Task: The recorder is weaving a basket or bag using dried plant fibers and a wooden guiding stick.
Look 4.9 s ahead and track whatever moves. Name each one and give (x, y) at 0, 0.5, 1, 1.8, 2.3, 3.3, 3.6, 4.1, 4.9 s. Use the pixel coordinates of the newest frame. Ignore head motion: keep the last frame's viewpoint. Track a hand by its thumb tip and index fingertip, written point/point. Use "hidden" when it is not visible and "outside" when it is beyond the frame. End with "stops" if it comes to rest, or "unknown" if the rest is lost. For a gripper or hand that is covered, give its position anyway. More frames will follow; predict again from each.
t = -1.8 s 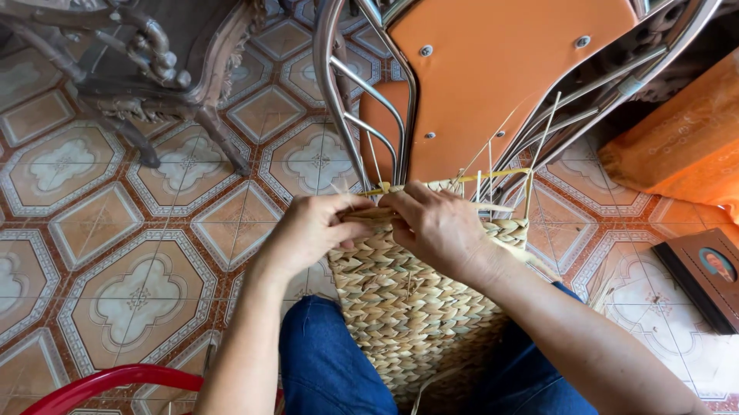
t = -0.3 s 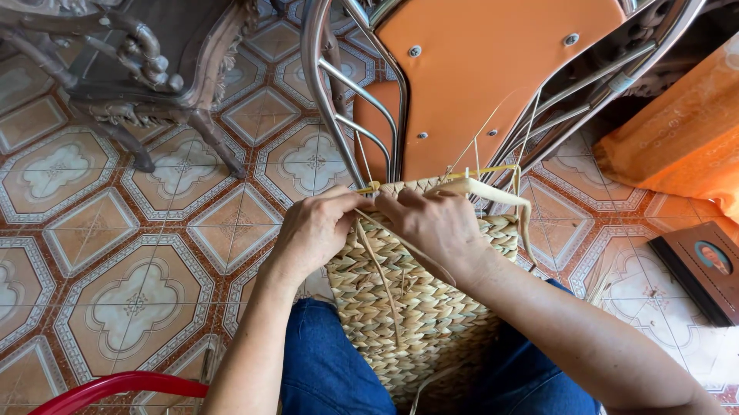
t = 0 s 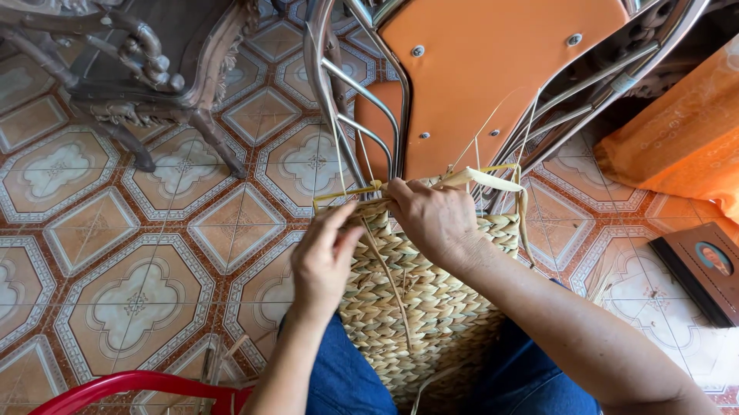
long dried fiber strand: (506, 186) (469, 254) stops
short dried fiber strand: (391, 284) (383, 260) (391, 188) (393, 176) (373, 204) hidden hidden (403, 179) (392, 172)
left hand: (354, 221)/(349, 205) (364, 199)/(364, 193) (368, 212)/(361, 209) (367, 215)/(362, 207) (364, 214)/(359, 208) (302, 194)/(345, 199) (333, 204)/(353, 203) (317, 196)/(326, 196) (396, 231)/(388, 199)
right hand: (386, 204)/(404, 196) (374, 260)/(391, 246) (413, 169)/(410, 162) (404, 147)/(391, 147) (393, 200)/(392, 208) (433, 182)/(439, 192) (436, 190)/(438, 189) (420, 168)/(415, 173) (395, 189)/(390, 197)

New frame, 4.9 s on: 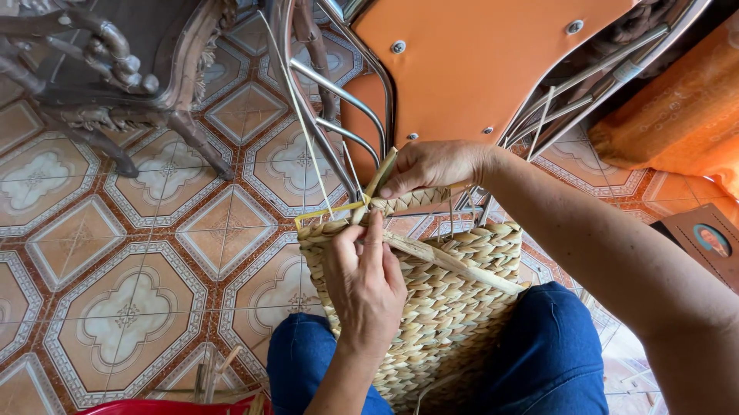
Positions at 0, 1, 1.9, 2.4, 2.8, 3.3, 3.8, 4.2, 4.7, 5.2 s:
woven straw basket: (416, 295) (422, 302) (420, 300) (422, 300) (419, 304) (420, 301) (414, 305) stops
long dried fiber strand: (462, 267) (462, 267) (462, 267) (462, 267) (462, 267) (462, 267) (462, 267) (462, 267) (462, 267) (525, 289)
short dried fiber strand: (379, 176) (387, 173) (379, 180) (379, 181) (377, 184) (390, 238) (376, 207) (428, 192) (367, 217) (300, 244)
left hand: (385, 243)/(374, 211) (378, 252)/(384, 219) (388, 254)/(387, 216) (393, 257)/(391, 219) (380, 230)/(374, 222) (391, 266)/(385, 266) (333, 257)/(283, 231) (353, 226)/(347, 212) (375, 226)/(371, 210) (315, 230)/(319, 223)
right hand: (383, 195)/(378, 202) (388, 198)/(400, 205) (378, 200)/(374, 205) (383, 199)/(384, 212) (383, 204)/(379, 218) (380, 188)/(383, 198) (386, 240)/(374, 228) (428, 202)/(418, 209) (382, 247)/(371, 236) (388, 245)/(396, 231)

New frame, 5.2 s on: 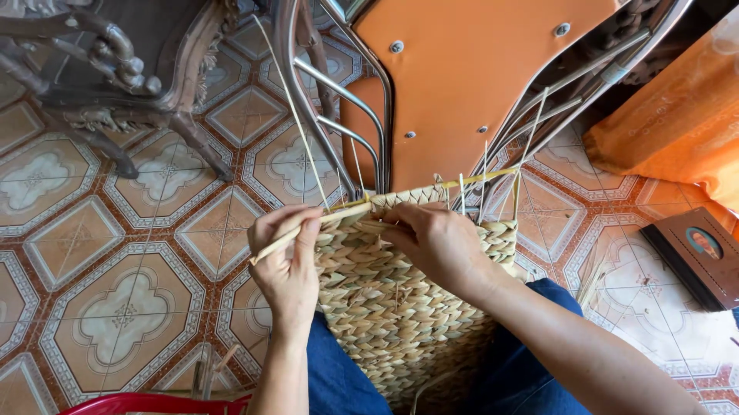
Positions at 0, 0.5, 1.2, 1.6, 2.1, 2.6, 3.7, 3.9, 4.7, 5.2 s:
woven straw basket: (410, 293) (410, 291) (409, 287) (406, 285) (402, 285) (403, 285) (397, 279) stops
long dried fiber strand: (514, 274) (432, 224) (562, 311) (559, 352) (531, 360) (535, 368) (500, 320) (514, 341) (498, 350) (482, 349)
short dried fiber strand: (300, 231) (312, 210) (313, 216) (315, 222) (341, 240) (341, 240) (324, 238) (327, 242) (331, 248) (332, 248)
left hand: (315, 218)/(318, 212) (288, 214)/(304, 209) (271, 227)/(294, 216) (274, 240)/(294, 202) (288, 213)/(325, 183) (308, 176)/(347, 188) (350, 219)/(353, 208) (354, 220)/(356, 210) stops
right hand: (384, 234)/(392, 221) (433, 241)/(425, 208) (696, 234)/(639, 226) (475, 208)/(466, 201) (429, 219)/(427, 211) (426, 209)/(427, 199) (413, 223)/(421, 222) (406, 221)/(410, 210) (396, 209)/(391, 201) (387, 217)/(385, 204)

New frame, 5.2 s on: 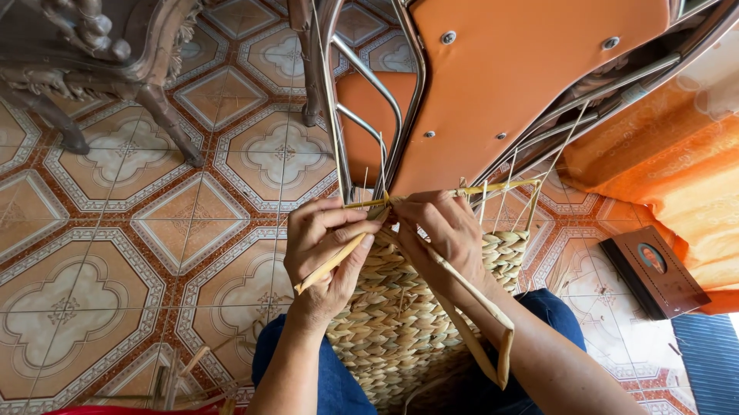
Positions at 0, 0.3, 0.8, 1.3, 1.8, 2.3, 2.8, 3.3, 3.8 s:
long dried fiber strand: (502, 375) (497, 370) (483, 372) (486, 384) (517, 374) (533, 383) (519, 348) (480, 308) (425, 277)
short dried fiber strand: (337, 258) (334, 257) (335, 261) (339, 265) (332, 263) (322, 258) (329, 268) stops
right hand: (398, 227)/(401, 213) (396, 229)/(400, 216) (389, 217)/(395, 207) (398, 234)/(397, 211) (395, 230)/(394, 215) (412, 213)/(402, 198) (390, 207)/(383, 215) (395, 210)/(384, 213) (399, 205)/(394, 208)

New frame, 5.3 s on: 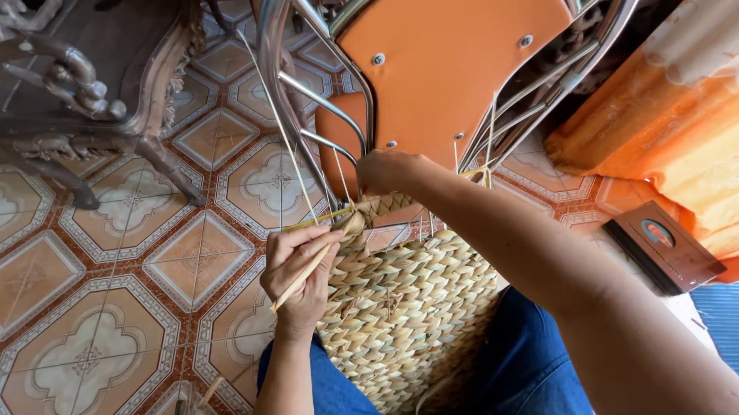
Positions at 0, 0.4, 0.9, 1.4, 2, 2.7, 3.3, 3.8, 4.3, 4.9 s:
woven straw basket: (402, 302) (402, 301) (405, 301) (415, 306) (421, 305) (419, 306) (427, 309) (421, 307) (422, 318) (424, 316)
long dried fiber strand: (387, 207) (424, 215) (418, 213) (361, 205) (359, 206) (373, 205) hidden hidden hidden (369, 220)
short dried fiber strand: (312, 264) (304, 260) (321, 262) (331, 258) (325, 254) (337, 244) (341, 263) (359, 202) (348, 217) (351, 207)
left hand: (337, 240)/(334, 229) (335, 237)/(336, 227) (341, 241)/(347, 221) (352, 239)/(348, 229) (349, 236)/(338, 226) (350, 223)/(340, 225) (351, 223)/(338, 221) (328, 232)/(331, 215) (347, 219)/(338, 222) (372, 219)/(344, 222)
right hand: (368, 193)/(367, 194) (366, 211)/(362, 218) (353, 202)/(347, 199) (342, 201)/(337, 205) (333, 196)/(347, 221) (367, 165)/(361, 168) (372, 238)/(364, 208) (366, 229)/(374, 210) (375, 225)/(365, 208) (373, 219)/(370, 207)

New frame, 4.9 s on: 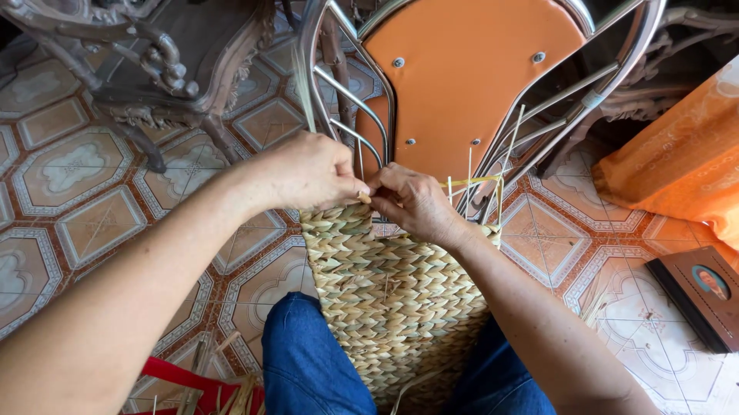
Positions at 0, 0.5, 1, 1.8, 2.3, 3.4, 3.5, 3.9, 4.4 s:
long dried fiber strand: (363, 199) (338, 328) (310, 319) (324, 321) (199, 289) (178, 256) (173, 252) (160, 141) (160, 137)
short dried fiber strand: (353, 189) (357, 183) (349, 168) (329, 207) hidden hidden hidden hidden hidden
left hand: (364, 198)/(342, 198) (325, 349)/(332, 303) (349, 213)/(343, 199) (313, 217)/(300, 212) (313, 227)/(319, 216) (278, 240)/(277, 227) (272, 236)/(263, 221) (330, 198)/(335, 182) (334, 192)/(334, 188)
right hand: (372, 204)/(371, 193) (371, 199)/(372, 192) (370, 193)/(372, 185) (361, 188)/(367, 183) (344, 219)/(337, 197) (340, 220)/(336, 205) (336, 218)/(337, 208) (348, 198)/(349, 190) (352, 193)/(352, 186)

